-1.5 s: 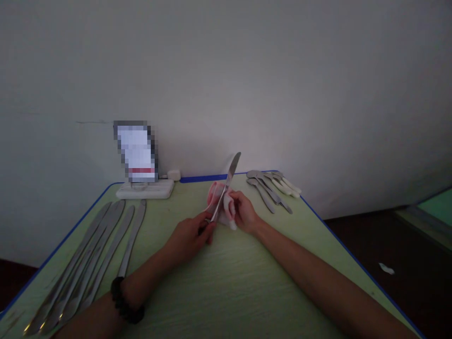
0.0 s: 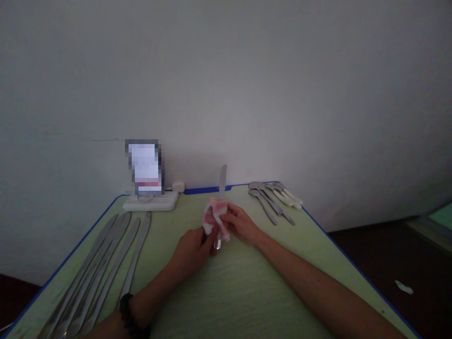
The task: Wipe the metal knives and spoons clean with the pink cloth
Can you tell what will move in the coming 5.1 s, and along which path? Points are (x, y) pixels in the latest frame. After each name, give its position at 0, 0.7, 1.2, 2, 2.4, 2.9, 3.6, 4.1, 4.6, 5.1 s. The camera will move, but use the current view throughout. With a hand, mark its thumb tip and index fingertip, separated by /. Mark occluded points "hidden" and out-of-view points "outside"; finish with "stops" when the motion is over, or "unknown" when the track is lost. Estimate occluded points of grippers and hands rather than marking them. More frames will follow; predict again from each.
metal table knife: (220, 209) (225, 204) (224, 204) (225, 214) (225, 215) (226, 216) (228, 218) (230, 220) (228, 223) (226, 224)
pink and white cloth: (216, 218) (217, 216) (217, 217) (222, 217) (221, 217) (224, 216) (225, 216) (230, 211) (227, 214) (225, 217)
left hand: (218, 228)/(214, 249) (218, 234)/(211, 248) (221, 235)/(211, 251) (220, 245)/(213, 253) (220, 247)/(215, 252) (223, 254)/(217, 253) (215, 254)/(216, 254) (219, 258)/(223, 252) (224, 256)/(225, 258) (223, 254)/(225, 257)
right hand: (219, 215)/(215, 207) (221, 210)/(216, 207) (220, 210)/(216, 209) (222, 208)/(220, 206) (222, 209)/(219, 207) (224, 207)/(220, 205) (226, 204)/(221, 204) (231, 200)/(225, 200) (227, 202)/(224, 203) (225, 203)/(221, 204)

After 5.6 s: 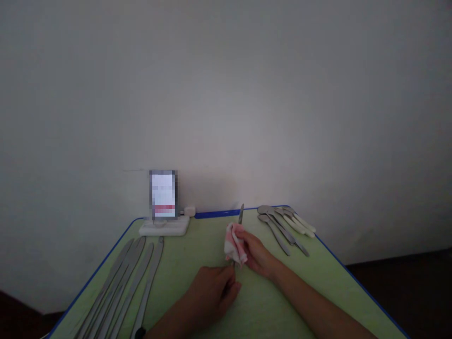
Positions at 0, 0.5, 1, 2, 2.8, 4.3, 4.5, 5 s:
pink and white cloth: (235, 243) (234, 245) (241, 242) (232, 246) (240, 237) (238, 236) (240, 236) (246, 234)
left hand: (235, 285)/(231, 290) (228, 286)/(234, 284) (229, 284)/(240, 280) (230, 295)/(238, 304) (228, 282)/(241, 279) (216, 285)/(238, 266) (215, 285)/(239, 268) (231, 283)/(244, 268)
right hand: (234, 231)/(230, 232) (234, 233)/(230, 235) (239, 228)/(235, 230) (234, 228)/(227, 240) (242, 221)/(233, 231) (241, 223)/(232, 228) (245, 220)/(238, 223) (250, 218)/(241, 220)

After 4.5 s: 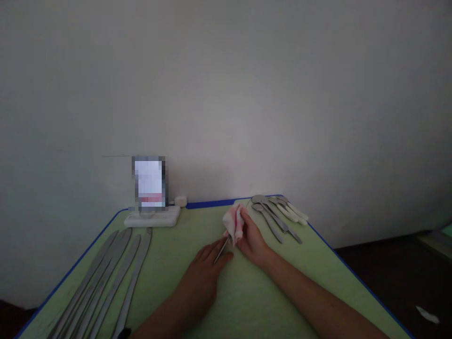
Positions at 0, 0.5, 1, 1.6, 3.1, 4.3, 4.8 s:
pink and white cloth: (234, 224) (240, 223) (235, 223) (226, 231) stops
left hand: (207, 274)/(232, 256) (223, 271)/(238, 256) (232, 288)/(243, 261) (215, 278)/(238, 257) (234, 282)/(242, 269) (233, 283)/(245, 266) (232, 279)/(243, 264)
right hand: (239, 208)/(232, 211) (244, 206)/(234, 208) (237, 210)/(231, 215) (231, 214)/(225, 223) (230, 216)/(226, 228) stops

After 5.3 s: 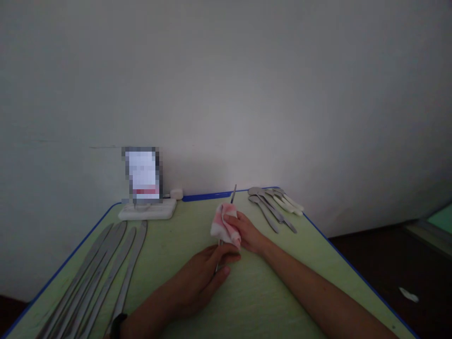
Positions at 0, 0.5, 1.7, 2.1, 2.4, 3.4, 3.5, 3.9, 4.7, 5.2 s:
metal table knife: (225, 228) (225, 228) (235, 232) (231, 230) (231, 227) (228, 230) (227, 229) (226, 223) stops
pink and white cloth: (225, 225) (224, 225) (241, 211) (231, 218) (231, 218) (230, 217) (229, 217) (227, 220) (226, 223) (228, 217)
left hand: (230, 268)/(241, 254) (229, 268)/(236, 242) (222, 284)/(245, 268) (232, 281)/(244, 269) (231, 274)/(241, 251) (227, 261)/(237, 237) (226, 257)/(232, 234) (218, 245)/(220, 236) (219, 251)/(223, 246) (218, 249)/(223, 242)
right hand: (223, 215)/(221, 218) (220, 217)/(219, 220) (245, 194)/(236, 206) (232, 202)/(227, 215) (233, 199)/(227, 214) (230, 202)/(225, 215) (230, 203)/(225, 216) (228, 205)/(224, 216) (226, 207)/(223, 218) (230, 204)/(226, 211)

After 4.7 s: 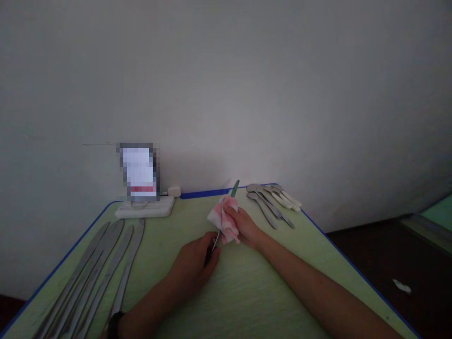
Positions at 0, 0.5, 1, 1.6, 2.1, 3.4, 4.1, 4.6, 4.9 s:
metal table knife: (222, 223) (223, 222) (222, 222) (224, 221) (224, 221) (224, 215) (220, 212) stops
pink and white cloth: (224, 219) (225, 213) (227, 207) (230, 210) (228, 216) (229, 213) (217, 209) (220, 207) (217, 210)
left hand: (217, 247)/(221, 242) (216, 245)/(221, 238) (216, 243)/(221, 235) (216, 244)/(221, 237) (216, 244)/(221, 240) (212, 236)/(217, 235) (211, 234)/(215, 231) (207, 230)/(212, 228) (209, 234)/(214, 232)
right hand: (224, 204)/(221, 215) (228, 200)/(224, 208) (233, 199)/(228, 199) (236, 193)/(225, 201) (227, 213)/(225, 210) (232, 214)/(229, 212) (233, 204)/(228, 202) (238, 202)/(231, 198) (230, 202)/(225, 203)

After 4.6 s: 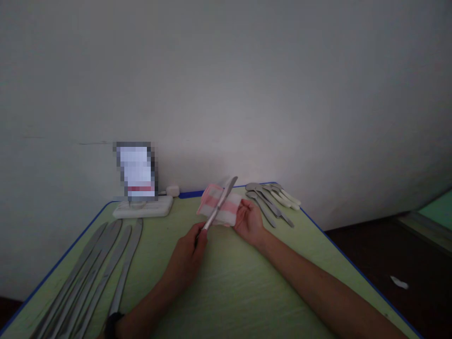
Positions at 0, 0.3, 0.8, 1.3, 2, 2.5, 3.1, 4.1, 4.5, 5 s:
metal table knife: (218, 208) (220, 209) (222, 212) (221, 210) (222, 215) (227, 225) (223, 225) (224, 230) (213, 216) (206, 209)
pink and white cloth: (219, 205) (216, 209) (218, 212) (217, 212) (219, 215) (236, 204) (227, 213) (233, 211) (219, 201) (215, 199)
left hand: (207, 229)/(211, 226) (208, 233)/(213, 231) (211, 236)/(214, 242) (210, 235)/(214, 234) (215, 241)/(214, 251) (215, 245)/(215, 255) (216, 244)/(214, 253) (218, 245)/(214, 260) (202, 226)/(204, 227) (185, 218)/(187, 226)
right hand: (237, 201)/(230, 197) (229, 201)/(224, 201) (226, 203)/(223, 202) (224, 207)/(221, 202) (225, 206)/(221, 203) (237, 195)/(235, 190) (228, 200)/(221, 202) (231, 198)/(230, 203) (222, 189)/(218, 192) (217, 187)/(213, 187)

